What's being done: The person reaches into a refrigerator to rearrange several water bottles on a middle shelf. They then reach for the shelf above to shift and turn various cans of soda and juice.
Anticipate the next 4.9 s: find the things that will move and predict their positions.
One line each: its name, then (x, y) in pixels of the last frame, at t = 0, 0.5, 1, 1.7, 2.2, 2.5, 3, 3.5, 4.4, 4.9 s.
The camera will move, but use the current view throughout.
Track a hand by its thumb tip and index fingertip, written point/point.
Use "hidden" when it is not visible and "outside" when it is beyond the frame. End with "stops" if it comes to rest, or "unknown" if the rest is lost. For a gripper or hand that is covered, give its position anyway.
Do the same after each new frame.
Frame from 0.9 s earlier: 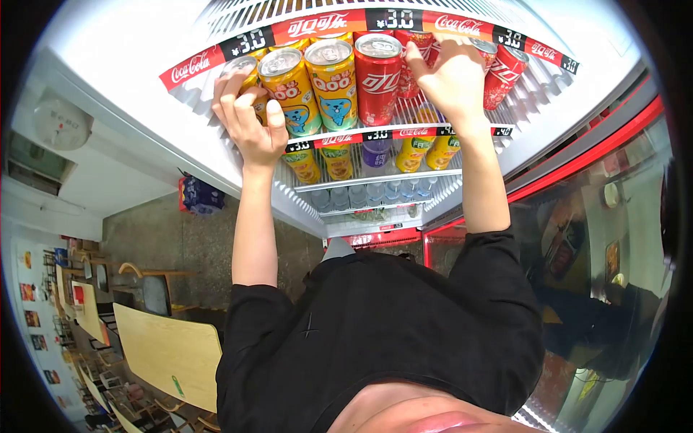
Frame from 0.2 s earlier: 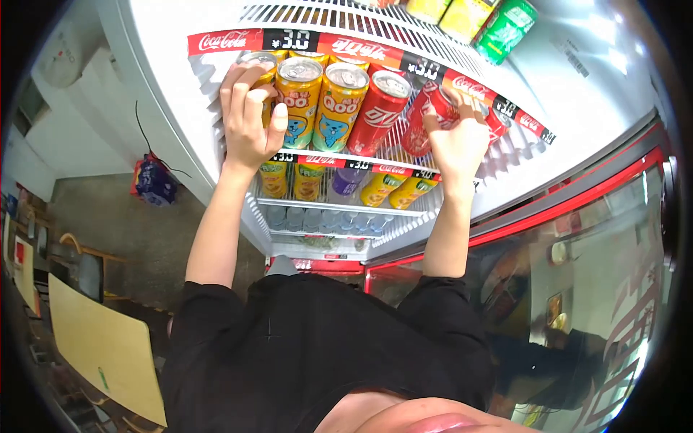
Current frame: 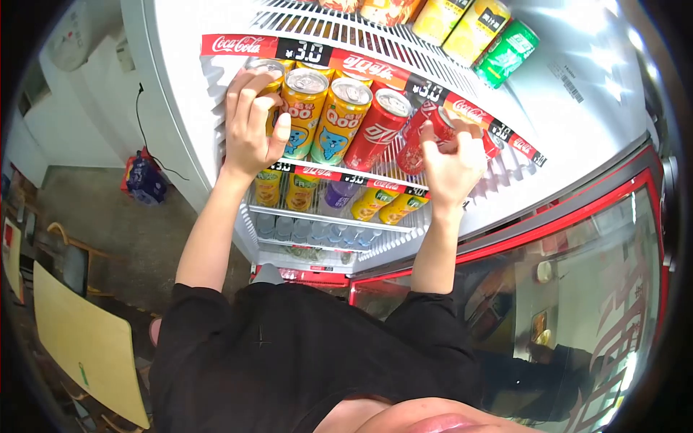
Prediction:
red Coca-Cola can: (377, 130) (376, 129) (395, 122) hidden hidden hidden hidden hidden hidden hidden
yellow Qoo juice can: (340, 121) (340, 121) (340, 121) (344, 121) (344, 121) (365, 122) (389, 120) stops
left hand: (287, 112)/(276, 100) (284, 112)/(277, 101) (285, 112)/(277, 101) (285, 110)/(276, 99) (288, 111)/(278, 99) (288, 112)/(278, 99) (278, 107)/(280, 88) (273, 103)/(292, 82) (279, 97)/(284, 88) (280, 97)/(284, 91)
right hand: (427, 131)/(445, 114) (379, 127)/(399, 99) (403, 117)/(419, 97) (334, 137)/(362, 95) (333, 128)/(353, 90) (354, 127)/(371, 88) (374, 121)/(391, 98) (335, 162)/(344, 166) (342, 163)/(347, 169) (342, 162)/(349, 169)

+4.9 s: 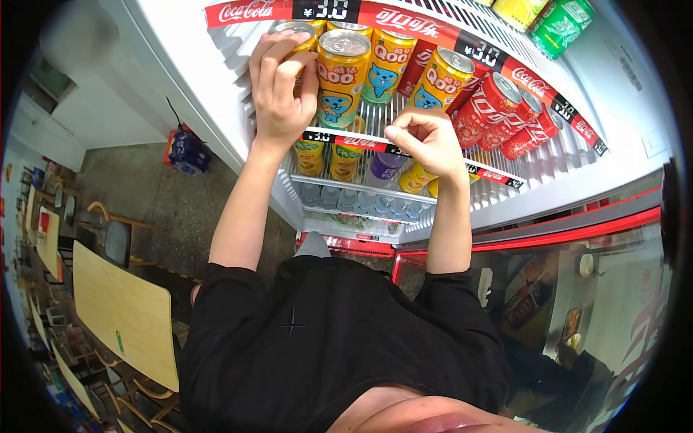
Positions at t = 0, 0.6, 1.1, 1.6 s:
yellow Qoo juice can: (341, 78) (341, 78) (341, 78) (359, 81)
left hand: (310, 63)/(312, 56) (309, 64)/(312, 58) (310, 64)/(312, 58) (327, 71)/(319, 63)

